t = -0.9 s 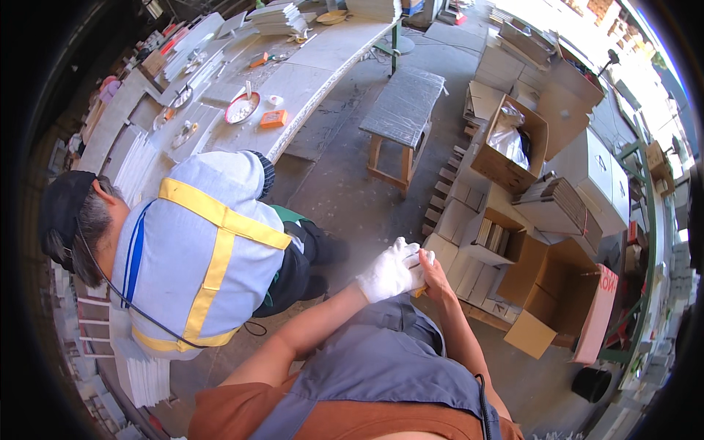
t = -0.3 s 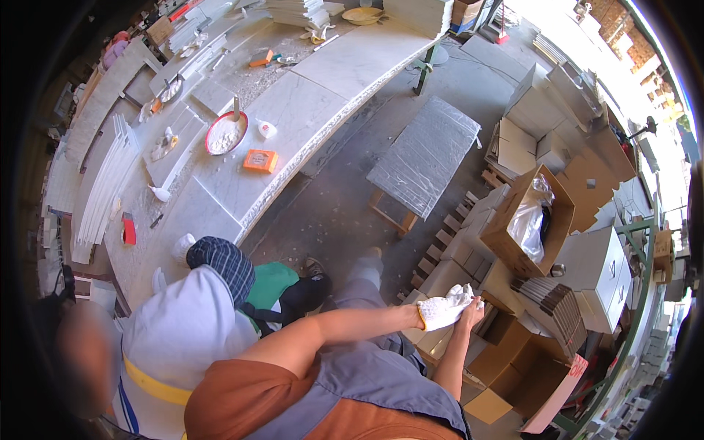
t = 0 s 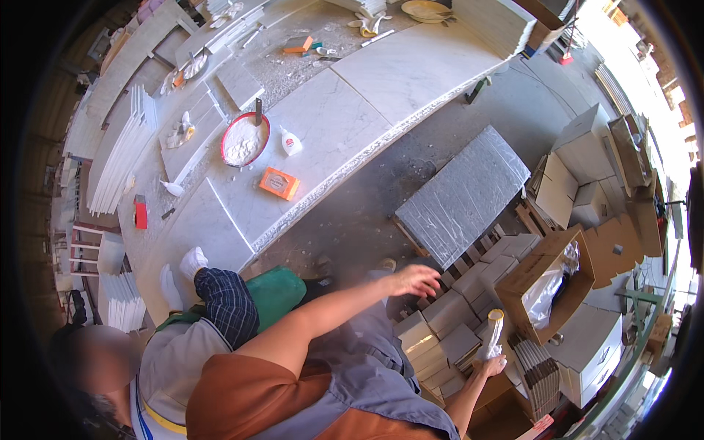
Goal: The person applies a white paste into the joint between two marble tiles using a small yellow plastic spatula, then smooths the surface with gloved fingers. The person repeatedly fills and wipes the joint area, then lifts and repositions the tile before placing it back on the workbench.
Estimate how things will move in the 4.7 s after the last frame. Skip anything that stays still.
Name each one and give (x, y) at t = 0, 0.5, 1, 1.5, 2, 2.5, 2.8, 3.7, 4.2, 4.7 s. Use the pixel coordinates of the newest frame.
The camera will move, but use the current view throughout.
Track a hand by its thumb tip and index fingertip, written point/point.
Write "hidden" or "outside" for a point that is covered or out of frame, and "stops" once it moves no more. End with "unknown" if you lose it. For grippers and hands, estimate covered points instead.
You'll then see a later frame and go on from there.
white work gloves: (493, 339) (443, 355) (457, 351) (471, 307) (503, 241) (515, 224) (547, 166) (541, 17) (534, 32) (534, 32)
wooden stool with gray wrapped top: (462, 196) (466, 196) (453, 194) (378, 215) (384, 208) (410, 182) stops
left hand: (432, 275)/(433, 273) (415, 218)/(401, 225) (394, 207)/(379, 210) (306, 239)/(303, 246) (384, 253)/(377, 249) (416, 225)/(412, 223) (418, 216)/(414, 223) (521, 184)/(518, 184) (560, 123)/(549, 118) (556, 119)/(544, 119)
right hand: (504, 352)/(498, 352) (471, 358)/(464, 359) (481, 354)/(475, 355) (489, 297)/(484, 302) (516, 237)/(518, 237) (530, 216)/(534, 215) (558, 160)/(560, 160) (544, 9)/(546, 7) (556, 68)/(557, 72) (557, 105)/(553, 107)

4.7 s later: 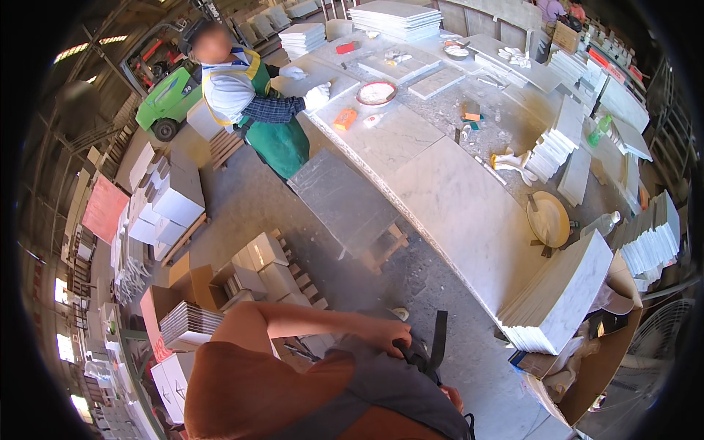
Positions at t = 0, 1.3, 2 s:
left hand: (397, 359)/(404, 348) (395, 364)/(404, 354) (374, 337)/(377, 327)
right hand: (440, 392)/(440, 390) (432, 394)/(437, 398) (435, 398)/(431, 403)

